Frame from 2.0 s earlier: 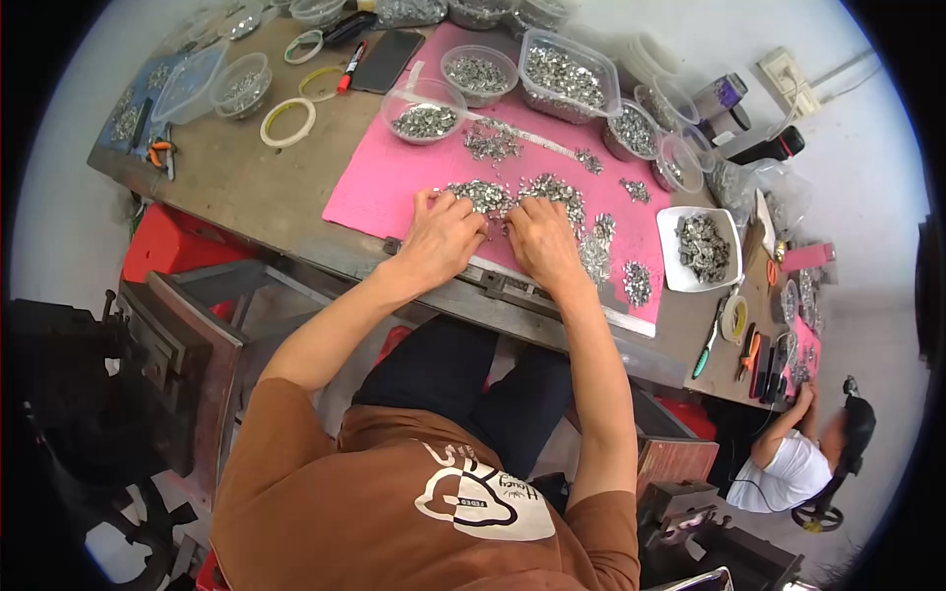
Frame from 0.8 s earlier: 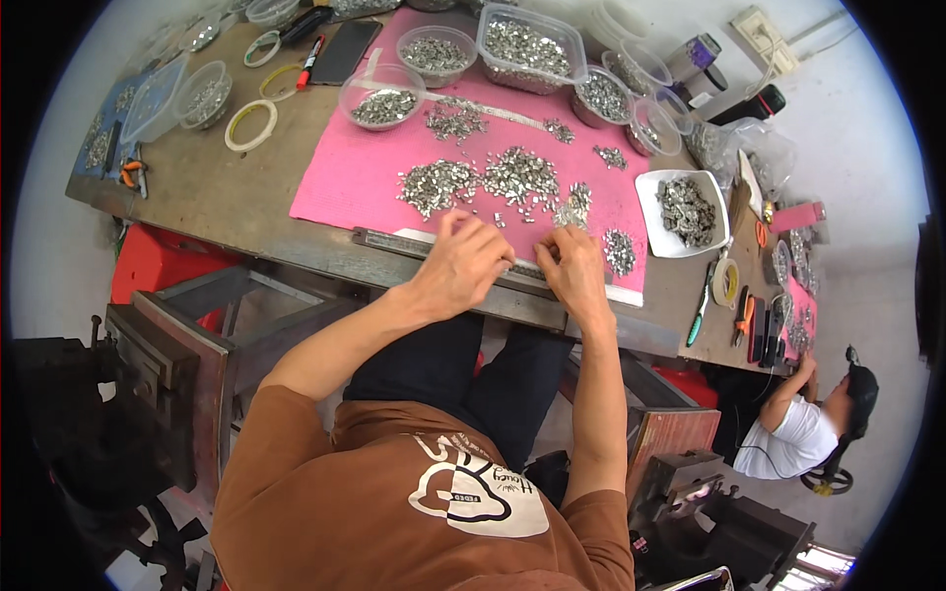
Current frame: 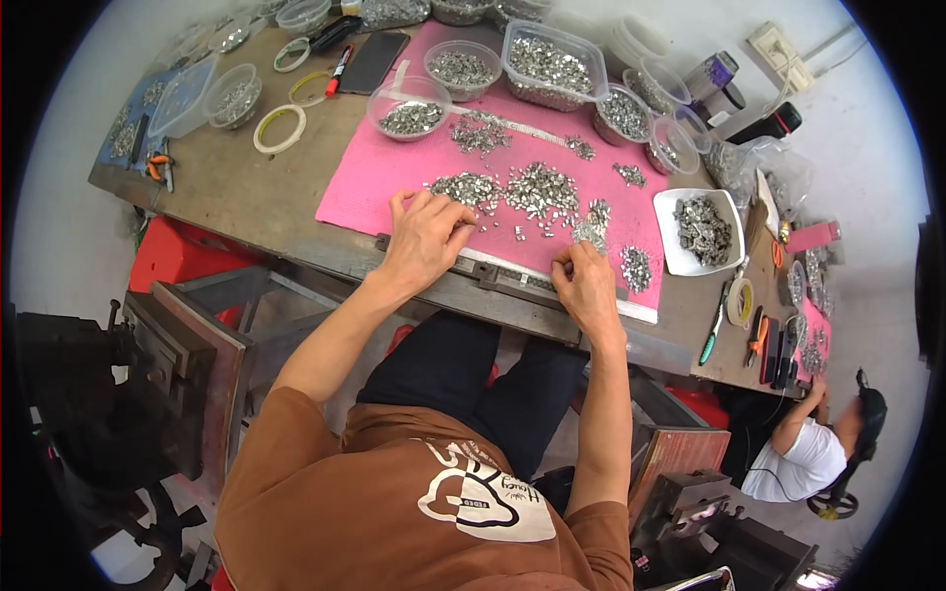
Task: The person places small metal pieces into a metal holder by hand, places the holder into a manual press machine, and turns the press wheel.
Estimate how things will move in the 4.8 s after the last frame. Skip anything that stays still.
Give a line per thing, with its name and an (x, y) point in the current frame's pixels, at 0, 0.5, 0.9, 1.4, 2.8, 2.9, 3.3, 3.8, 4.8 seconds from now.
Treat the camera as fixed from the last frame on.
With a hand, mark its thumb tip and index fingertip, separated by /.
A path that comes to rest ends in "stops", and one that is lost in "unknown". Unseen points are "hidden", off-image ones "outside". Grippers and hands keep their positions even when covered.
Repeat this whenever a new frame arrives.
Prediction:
left hand: (469, 228)/(466, 222) (478, 229)/(472, 223) (466, 229)/(464, 225) (480, 226)/(476, 221) (472, 225)/(471, 222) (474, 219)/(474, 216) (470, 225)/(470, 224) (490, 234)/(490, 230) (520, 280)/(521, 272)
right hand: (556, 265)/(561, 263) (547, 287)/(552, 281) (631, 258)/(641, 239) (570, 245)/(568, 230) (567, 278)/(575, 276) (561, 288)/(569, 284) (547, 292)/(550, 284) (584, 290)/(585, 283) (531, 235)/(532, 230)

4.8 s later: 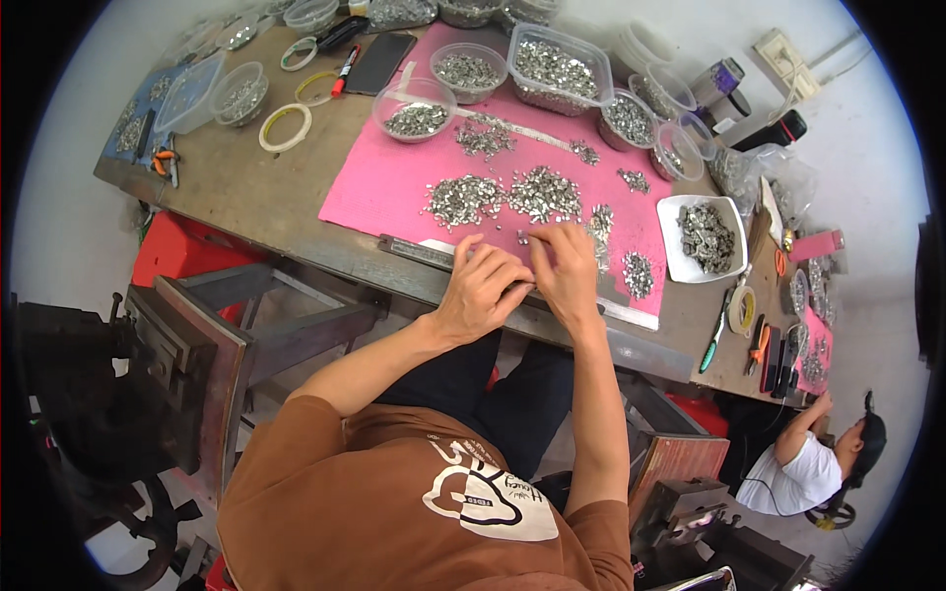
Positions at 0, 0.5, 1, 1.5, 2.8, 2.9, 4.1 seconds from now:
left hand: (524, 286)/(524, 278) (501, 278)/(500, 271) (539, 288)/(533, 271) (469, 222)/(467, 215) (551, 297)/(553, 290) (551, 297)/(553, 290) outside
right hand: (535, 241)/(537, 236) (524, 223)/(530, 220) (560, 296)/(567, 293) (580, 299)/(583, 292) (588, 296)/(592, 289) (587, 296)/(591, 289) (723, 483)/(810, 441)

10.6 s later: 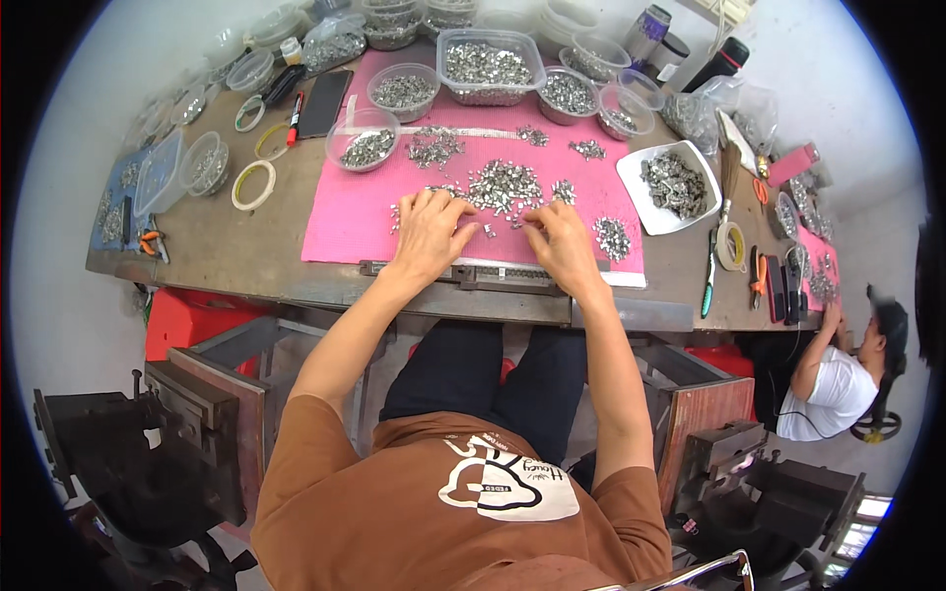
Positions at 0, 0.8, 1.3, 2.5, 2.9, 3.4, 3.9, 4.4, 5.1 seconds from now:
left hand: (474, 225)/(470, 213) (502, 274)/(499, 263) (502, 279)/(501, 268) (482, 245)/(476, 240) (481, 242)/(478, 236) (479, 242)/(477, 235) (500, 267)/(497, 259) (503, 276)/(501, 266) (503, 263)/(504, 238)
right hand: (529, 228)/(531, 218) (522, 264)/(525, 260) (525, 254)/(526, 249) (522, 242)/(519, 234) (521, 236)/(524, 231) (528, 276)/(527, 269) (519, 214)/(518, 209) (526, 228)/(528, 224) (535, 278)/(539, 270)

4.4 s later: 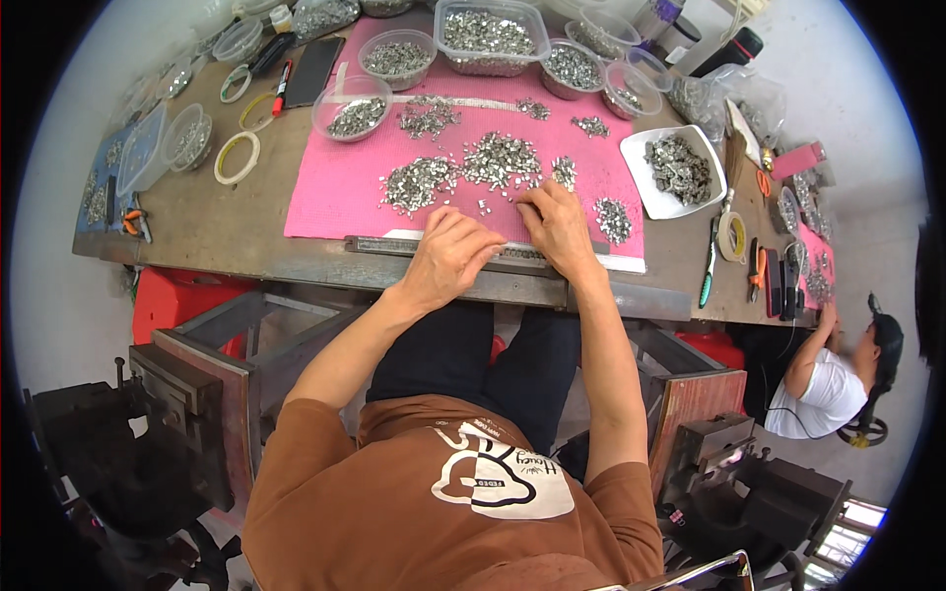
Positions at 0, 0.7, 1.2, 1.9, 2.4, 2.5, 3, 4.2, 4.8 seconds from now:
left hand: (497, 256)/(496, 245) (498, 241)/(500, 215) (490, 195)/(487, 188) (490, 189)/(488, 182) (491, 195)/(488, 189) (496, 206)/(493, 199) (495, 215)/(491, 209) (525, 260)/(525, 249) (502, 194)/(501, 189)
right hand: (524, 205)/(525, 201) (531, 258)/(535, 250) (526, 218)/(526, 207) (512, 199)/(514, 191) (535, 240)/(539, 234) (540, 253)/(545, 246) (540, 209)/(543, 203) (536, 199)/(540, 194) (548, 247)/(551, 244)

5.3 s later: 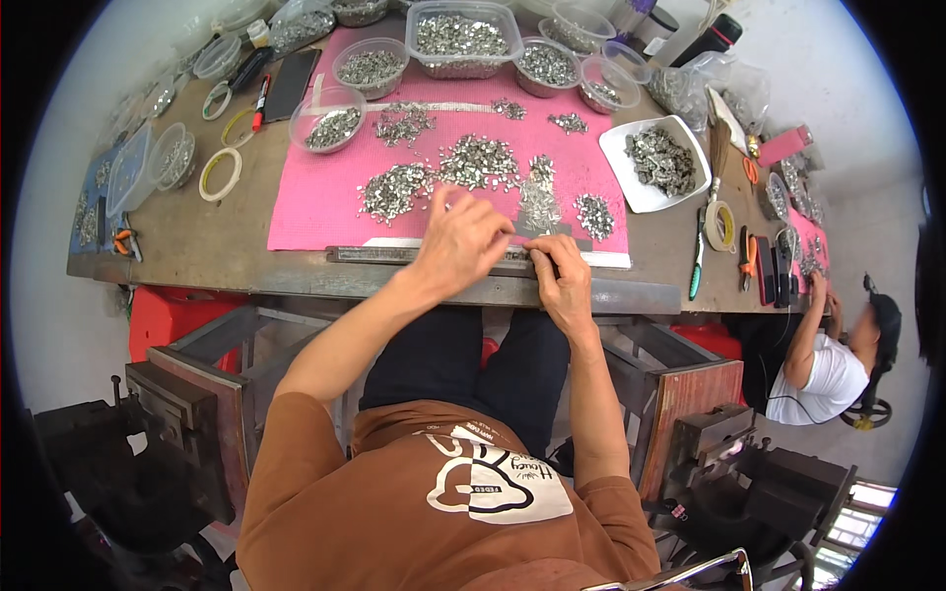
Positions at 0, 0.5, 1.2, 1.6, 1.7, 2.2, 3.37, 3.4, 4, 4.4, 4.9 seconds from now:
long hinged metal holder: (406, 257) (406, 257) (436, 259) (498, 263) (522, 268) (510, 277) (502, 271) (501, 271) (477, 264) stops
left hand: (504, 237)/(502, 230) (507, 260)/(508, 251) (369, 264)/(356, 235) (431, 303)/(440, 265) (494, 290)/(506, 262) (488, 282)/(501, 259) (489, 275)/(493, 246) (486, 272)/(489, 245) (436, 213)/(431, 211) (437, 221)/(437, 217) (443, 243)/(442, 240)
right hand: (533, 253)/(532, 246) (532, 253)/(533, 246) (519, 255)/(528, 242) (558, 248)/(563, 239) (557, 251)/(563, 239) (542, 292)/(545, 296) (566, 133)/(573, 134) (567, 132)/(574, 133) (569, 158)/(573, 161) (534, 264)/(541, 262) (531, 261)/(535, 261)

